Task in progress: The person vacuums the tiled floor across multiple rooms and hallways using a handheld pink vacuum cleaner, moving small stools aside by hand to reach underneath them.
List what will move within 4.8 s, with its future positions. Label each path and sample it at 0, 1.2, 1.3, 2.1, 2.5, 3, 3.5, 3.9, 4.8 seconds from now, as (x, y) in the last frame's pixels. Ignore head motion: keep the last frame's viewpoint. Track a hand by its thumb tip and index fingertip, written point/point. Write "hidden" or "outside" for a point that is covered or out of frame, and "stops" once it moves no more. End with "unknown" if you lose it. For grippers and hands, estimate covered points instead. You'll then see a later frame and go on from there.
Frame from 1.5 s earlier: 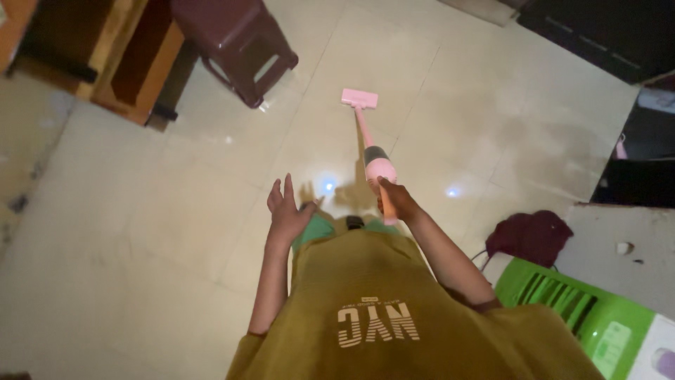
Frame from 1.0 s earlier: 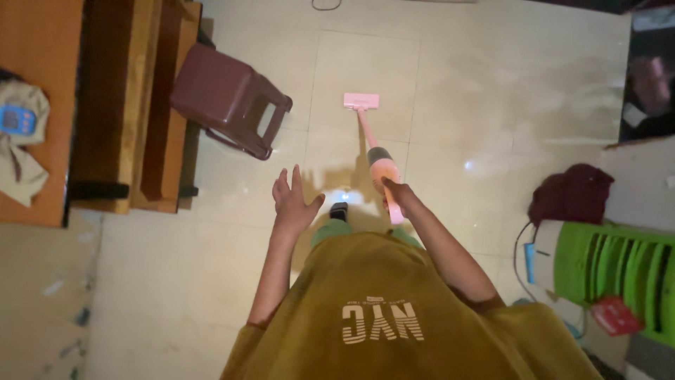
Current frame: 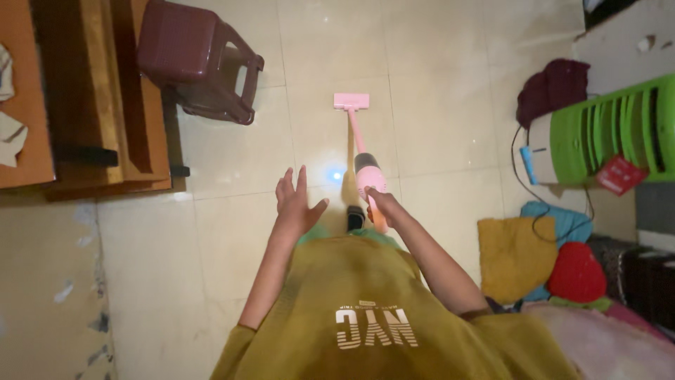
pink handheld stick vacuum cleaner: (365, 161) (363, 165) (367, 159) (383, 56) (396, 13) outside (390, 47) (388, 92) (428, 171)
left hand: (327, 203)/(302, 168) (326, 187)/(309, 146) (331, 179)/(314, 138) (343, 59)/(328, 16) (352, 13)/outside (379, 0)/outside (371, 58)/(338, 30) (369, 123)/(333, 97) (435, 213)/(398, 190)
right hand: (367, 188)/(368, 202) (369, 192)/(363, 204) (374, 186)/(367, 197) (385, 80)/(375, 88) (403, 30)/(393, 49) (419, 16)/(411, 38) (405, 68)/(401, 86) (406, 111)/(403, 129) (450, 190)/(447, 204)

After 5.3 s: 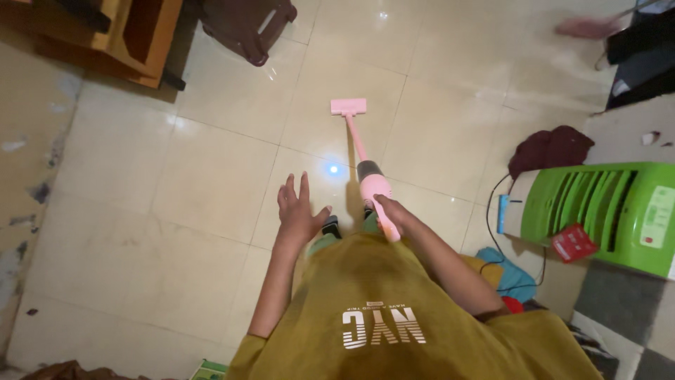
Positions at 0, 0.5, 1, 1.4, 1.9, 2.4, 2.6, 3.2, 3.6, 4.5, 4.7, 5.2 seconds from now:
pink handheld stick vacuum cleaner: (368, 170) (371, 130) (375, 75) (362, 23) outside outside outside (380, 37) (401, 77) (390, 175) (372, 170) (326, 169)
left hand: (330, 211)/(304, 174) (340, 162)/(314, 125) (345, 99)/(318, 66) (322, 28)/outside outside outside outside (353, 29)/outside (398, 93)/(359, 74) (406, 221)/(362, 216) (385, 221)/(343, 214) (318, 225)/(273, 216)
right hand: (376, 196)/(371, 210) (379, 155)/(375, 168) (383, 98)/(373, 110) (369, 46)/(363, 62) outside/(368, 18) outside (392, 6)/(394, 12) (398, 73)/(401, 79) (431, 111)/(435, 114) (433, 196)/(434, 195) (407, 192)/(415, 190) (358, 193)/(362, 192)

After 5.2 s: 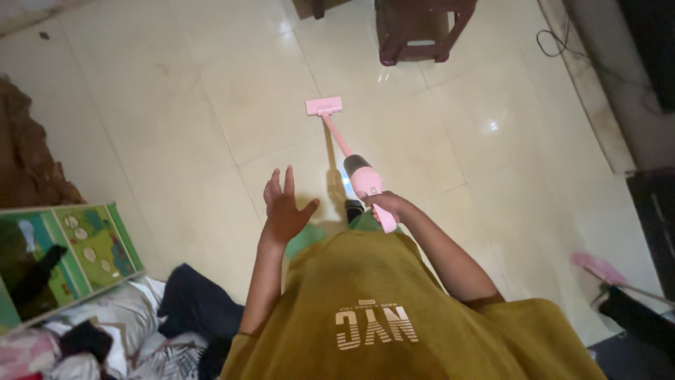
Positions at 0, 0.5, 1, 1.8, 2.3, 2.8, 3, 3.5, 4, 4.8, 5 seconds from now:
pink handheld stick vacuum cleaner: (355, 165) (327, 135) (325, 188) (305, 243) (314, 218) (375, 190) (395, 178) (445, 135) (501, 102) (504, 81) (489, 79)
left hand: (318, 204)/(288, 169) (275, 168)/(250, 125) (266, 202)/(260, 155) (238, 244)/(253, 199) (245, 211)/(263, 167) (319, 172)/(333, 126) (344, 157)/(358, 112) (414, 92)/(433, 47) (477, 44)/(495, 2) outside outside
right hand: (365, 203)/(369, 205) (332, 172)/(339, 178) (315, 226)/(320, 235) (274, 266)/(274, 274) (281, 237)/(279, 243) (345, 208)/(342, 213) (365, 196)/(361, 201) (415, 151)/(412, 159) (471, 117)/(464, 126) (467, 92)/(461, 101) (451, 85)/(445, 94)

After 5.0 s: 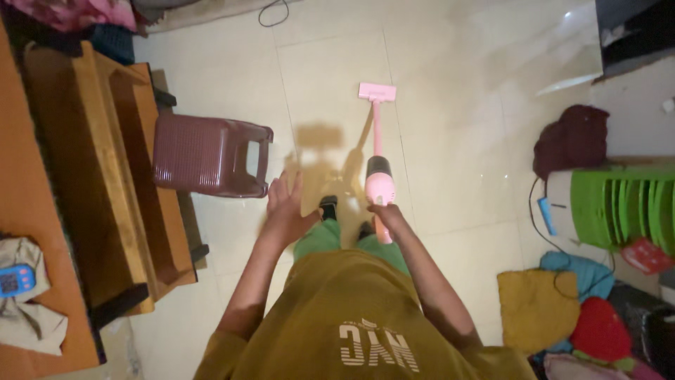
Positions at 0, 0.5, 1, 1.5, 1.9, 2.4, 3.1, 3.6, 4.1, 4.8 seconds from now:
pink handheld stick vacuum cleaner: (378, 166) (379, 223) (362, 279) (350, 318) (360, 306) (380, 266) (393, 190) (427, 168) (423, 208) (417, 296)
left hand: (320, 217)/(297, 173) (343, 292)/(323, 248) (319, 354)/(305, 311) outside/(297, 359) outside/(319, 339) (353, 331)/(341, 292) (350, 233)/(336, 187) (403, 209)/(379, 166) (408, 255)/(382, 215) (406, 366)/(372, 340)
right hand: (369, 208)/(373, 211) (382, 256)/(375, 266) (362, 313)/(355, 319) (353, 348)/(343, 355) (363, 334)/(354, 342) (384, 291)/(379, 305) (398, 215)/(392, 230) (428, 205)/(432, 209) (432, 248)/(433, 251) (438, 335)/(438, 332)

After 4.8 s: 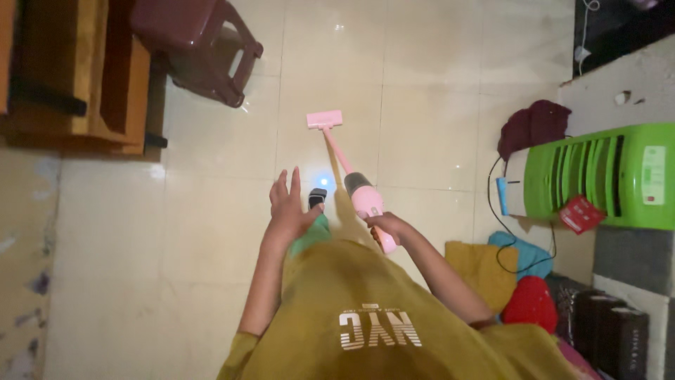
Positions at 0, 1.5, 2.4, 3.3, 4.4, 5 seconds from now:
pink handheld stick vacuum cleaner: (355, 182) (337, 156) (340, 36) (335, 10) (312, 107) (346, 80)
left hand: (322, 209)/(294, 170) (282, 192)/(255, 154) (288, 16)/outside outside (259, 60)/(284, 11) (298, 14)/outside
right hand: (367, 223)/(368, 226) (340, 197)/(343, 201) (337, 69)/(342, 80) (322, 38)/(323, 51) (280, 125)/(278, 135) (315, 95)/(311, 103)

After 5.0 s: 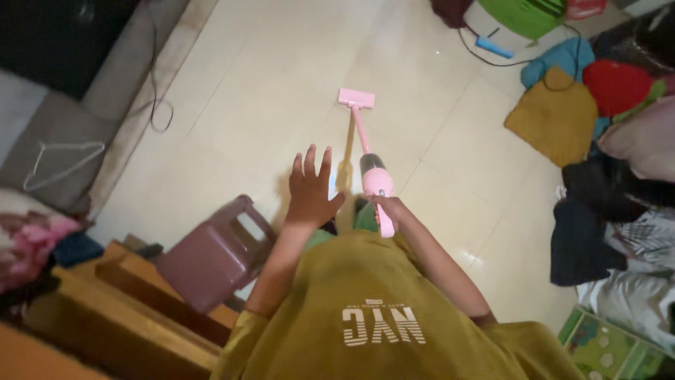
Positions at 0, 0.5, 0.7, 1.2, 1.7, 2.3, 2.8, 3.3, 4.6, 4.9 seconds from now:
pink handheld stick vacuum cleaner: (371, 164) (387, 87) (388, 63) (377, 2) (341, 13) (274, 58) (246, 47) (275, 33) outside outside
left hand: (343, 196)/(328, 149) (375, 97)/(358, 84) (389, 57)/(392, 83) (384, 4)/(390, 26) (346, 5)/(344, 33) (256, 69)/(253, 83) (222, 61)/(225, 64) (248, 42)/(240, 60) outside outside
right hand: (370, 198)/(375, 206) (386, 115)/(387, 127) (392, 85)/(383, 96) (382, 17)/(371, 30) (345, 5)/(331, 10) (282, 57)/(266, 64) (266, 53)/(293, 60) (296, 60)/(322, 72) outside outside

